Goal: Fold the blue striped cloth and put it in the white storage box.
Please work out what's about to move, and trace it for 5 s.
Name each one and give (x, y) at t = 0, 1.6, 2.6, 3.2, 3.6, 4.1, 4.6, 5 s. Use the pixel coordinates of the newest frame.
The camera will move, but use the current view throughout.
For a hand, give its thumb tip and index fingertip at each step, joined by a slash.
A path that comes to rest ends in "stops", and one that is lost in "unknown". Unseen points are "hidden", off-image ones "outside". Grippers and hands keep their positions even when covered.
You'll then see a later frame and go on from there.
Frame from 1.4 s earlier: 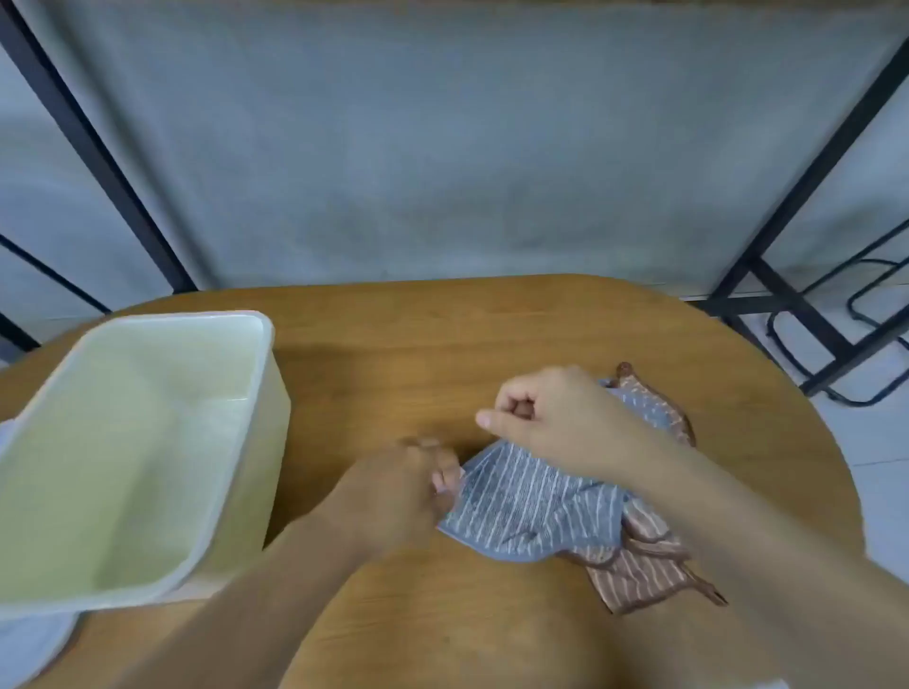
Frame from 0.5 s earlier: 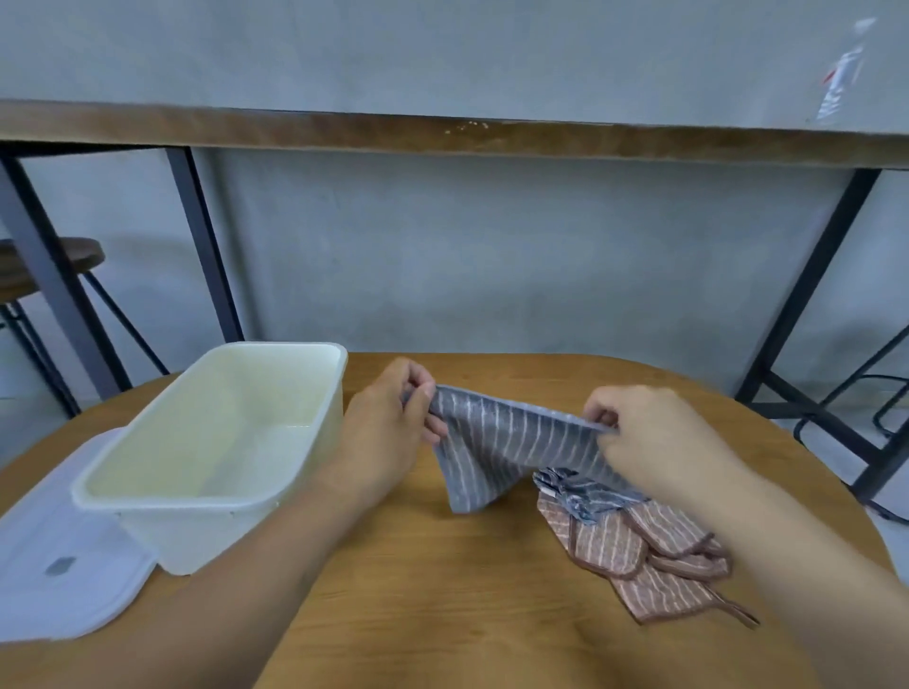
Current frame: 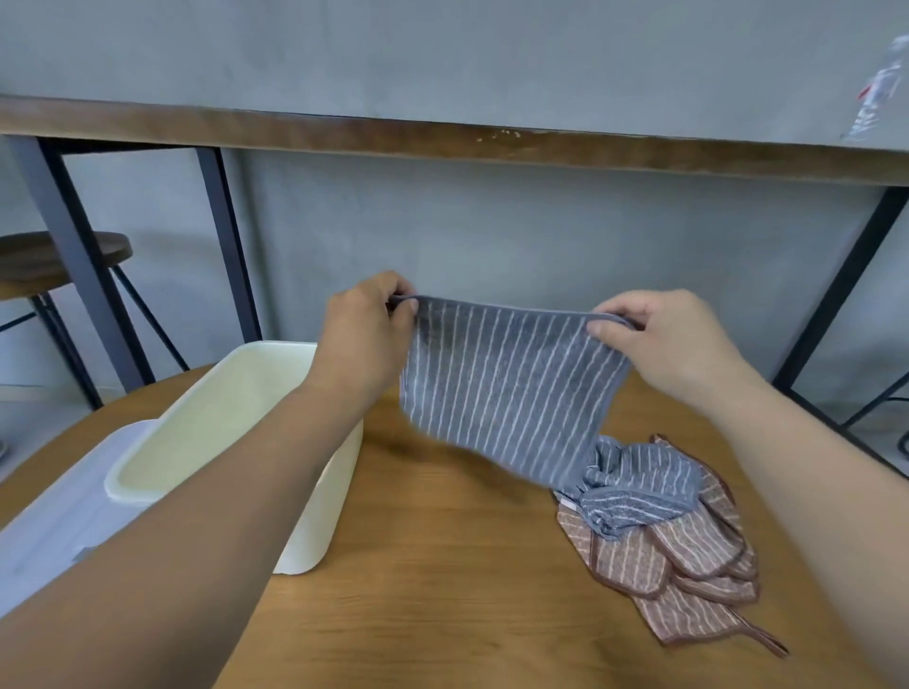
blue striped cloth: (508, 384) (489, 525) (486, 380) (452, 542) (451, 554) (450, 550) (450, 549) (451, 539)
left hand: (406, 300)/(415, 305) (423, 474)/(421, 450) (460, 309)/(468, 314) (422, 614)/(417, 633) (413, 613)/(421, 618) (417, 597)/(425, 605) (425, 604)/(433, 603) (425, 571)/(436, 576)
right hand: (591, 325)/(589, 330) (520, 484)/(522, 481) (534, 313)/(525, 309) (480, 617)/(472, 611) (474, 614)/(468, 617) (473, 605)/(471, 607) (468, 609)/(457, 600) (468, 580)/(449, 580)

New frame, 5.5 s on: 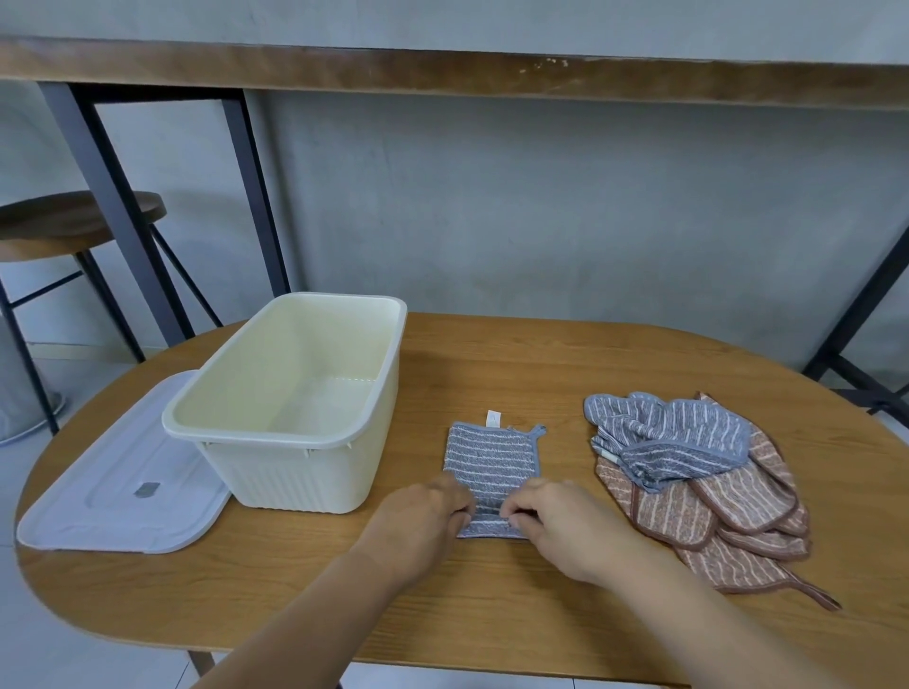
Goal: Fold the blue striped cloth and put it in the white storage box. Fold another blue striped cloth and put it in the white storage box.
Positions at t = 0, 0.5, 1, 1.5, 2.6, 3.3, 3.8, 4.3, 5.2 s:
blue striped cloth: (491, 477) (490, 468) (491, 461) (491, 450) (493, 429) (470, 316) (329, 361) (345, 381) (340, 377)
left hand: (471, 505)/(475, 509) (478, 492)/(475, 490) (482, 483)/(484, 472) (481, 470)/(478, 453) (465, 437)/(464, 416) (421, 296)/(428, 287) (290, 361)/(299, 357) (322, 362)/(321, 360) (540, 328)/(516, 343)
right hand: (505, 508)/(496, 514) (507, 493)/(494, 491) (505, 479)/(496, 473) (510, 461)/(501, 455) (507, 434)/(500, 408) (495, 319)/(491, 314) (362, 348)/(351, 343) (369, 366)/(361, 362) (579, 318)/(600, 341)

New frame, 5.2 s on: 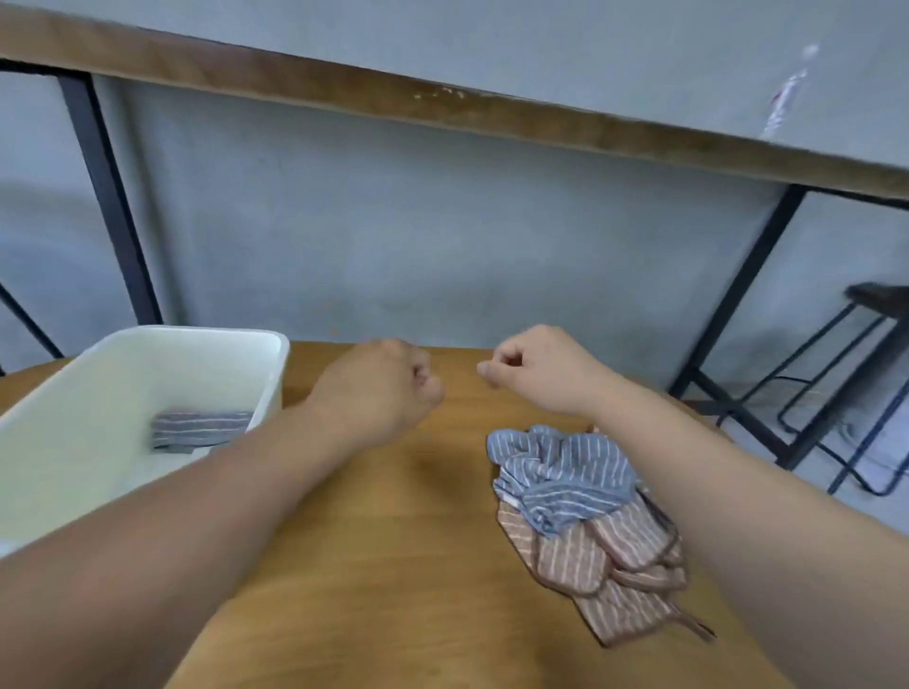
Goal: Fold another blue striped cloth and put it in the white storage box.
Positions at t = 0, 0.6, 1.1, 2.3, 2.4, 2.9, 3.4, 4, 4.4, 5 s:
blue striped cloth: (562, 476) (553, 478) (518, 457) (413, 583) (415, 570) (418, 530) (428, 529) (450, 446) (432, 477) (425, 393)
left hand: (436, 377)/(409, 396) (563, 491)/(562, 445) (486, 363)/(493, 380) (291, 667)/(319, 685) (295, 604)/(323, 612) (310, 495)/(327, 498) (359, 479)/(358, 464) (525, 483)/(446, 394) (378, 386)/(383, 395) (386, 296)/(397, 296)
right hand: (478, 363)/(500, 388) (587, 466)/(578, 475) (534, 408)/(538, 393) (520, 668)/(511, 669) (505, 605)/(506, 607) (482, 485)/(483, 484) (478, 483)/(482, 486) (458, 392)/(438, 382) (459, 420)/(451, 380) (477, 311)/(469, 309)

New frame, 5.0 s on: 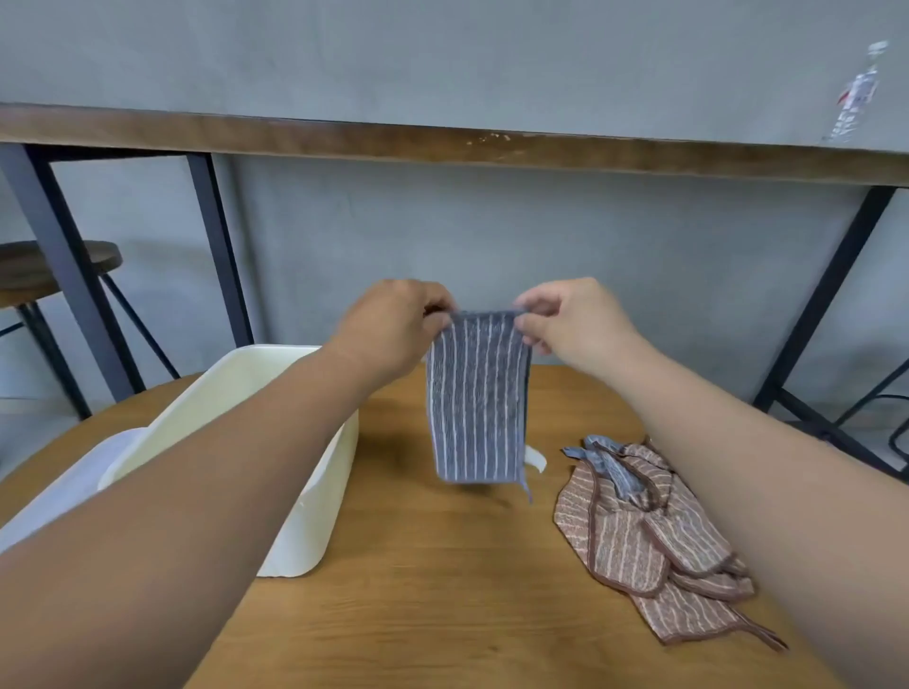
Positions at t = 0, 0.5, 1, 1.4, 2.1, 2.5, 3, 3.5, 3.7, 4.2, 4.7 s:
blue striped cloth: (479, 398) (459, 533) (454, 554) (455, 549) (456, 546) (456, 538) (457, 528) (457, 519) (458, 513) (458, 506) (451, 509)
left hand: (444, 311)/(453, 311) (438, 605)/(439, 609) (419, 619)/(424, 633) (432, 624)/(441, 613) (430, 601)/(447, 600) (432, 579)/(439, 581) (441, 571)/(450, 573) (449, 561)/(450, 554) (444, 542)/(446, 552) (452, 541)/(453, 528) (455, 543)/(445, 531)
right hand: (522, 322)/(515, 320) (498, 597)/(488, 594) (485, 616)/(479, 614) (468, 628)/(464, 609) (473, 604)/(462, 608) (476, 583)/(461, 581) (470, 577)/(455, 563) (465, 567)/(455, 548) (469, 543)/(455, 539) (474, 529)/(462, 521) (476, 528)/(463, 520)

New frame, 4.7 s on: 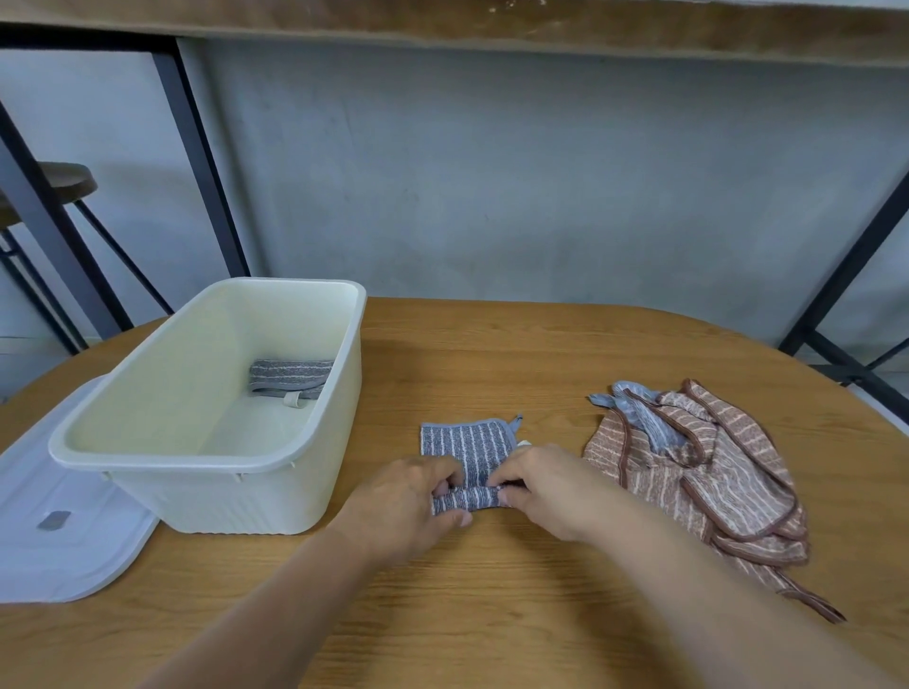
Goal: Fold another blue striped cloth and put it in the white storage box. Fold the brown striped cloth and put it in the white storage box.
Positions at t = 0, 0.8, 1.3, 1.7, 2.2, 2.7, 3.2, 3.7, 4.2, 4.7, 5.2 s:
blue striped cloth: (467, 465) (468, 448) (470, 439) (472, 429) (468, 420) (390, 288) (276, 374) (293, 392) (277, 395) stops
left hand: (471, 503)/(460, 488) (456, 454)/(454, 456) (460, 448)/(454, 439) (451, 419)/(446, 416) (435, 430)/(438, 407) (327, 267)/(346, 260) (234, 372)/(242, 367) (266, 383)/(267, 377) (334, 264)/(308, 271) (633, 516)/(622, 510) (623, 501)/(630, 498)
right hand: (495, 485)/(480, 476) (487, 454)/(480, 450) (481, 437)/(467, 426) (482, 430)/(473, 405) (489, 422)/(480, 395) (424, 289)/(428, 287) (309, 367)/(302, 349) (317, 392)/(315, 370) (340, 257)/(361, 270) (679, 480)/(685, 480) (673, 513)/(680, 535)

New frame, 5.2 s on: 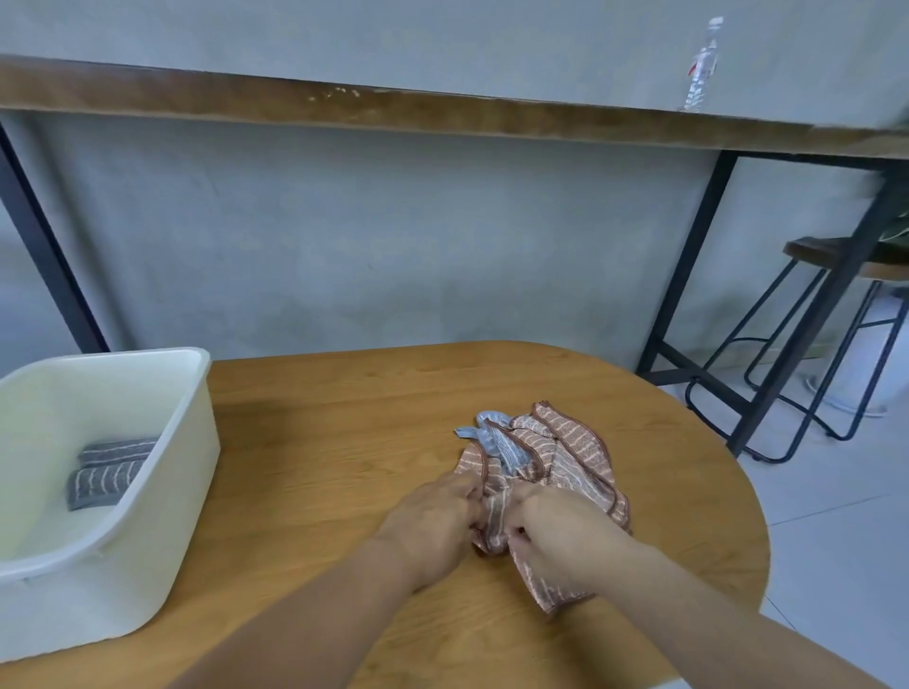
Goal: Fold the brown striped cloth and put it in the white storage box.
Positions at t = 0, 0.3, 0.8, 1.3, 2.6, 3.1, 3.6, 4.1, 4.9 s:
brown striped cloth: (514, 519) (549, 497) (457, 445) (396, 442) (369, 582) (379, 526) (387, 529) (381, 488) (363, 375)
left hand: (475, 526)/(485, 521) (467, 497)/(456, 496) (400, 401)/(379, 407) (302, 406)/(294, 409) (246, 661)/(260, 669) (277, 494)/(278, 509) (352, 499)/(350, 491) (376, 467)/(359, 446) (296, 350)/(323, 337)
right hand: (513, 528)/(523, 547) (538, 448)/(537, 459) (496, 387)/(497, 395) (492, 339)/(489, 360) (476, 633)/(467, 635) (444, 467)/(447, 469) (440, 477)/(448, 480) (390, 403)/(386, 401) (392, 335)/(382, 330)

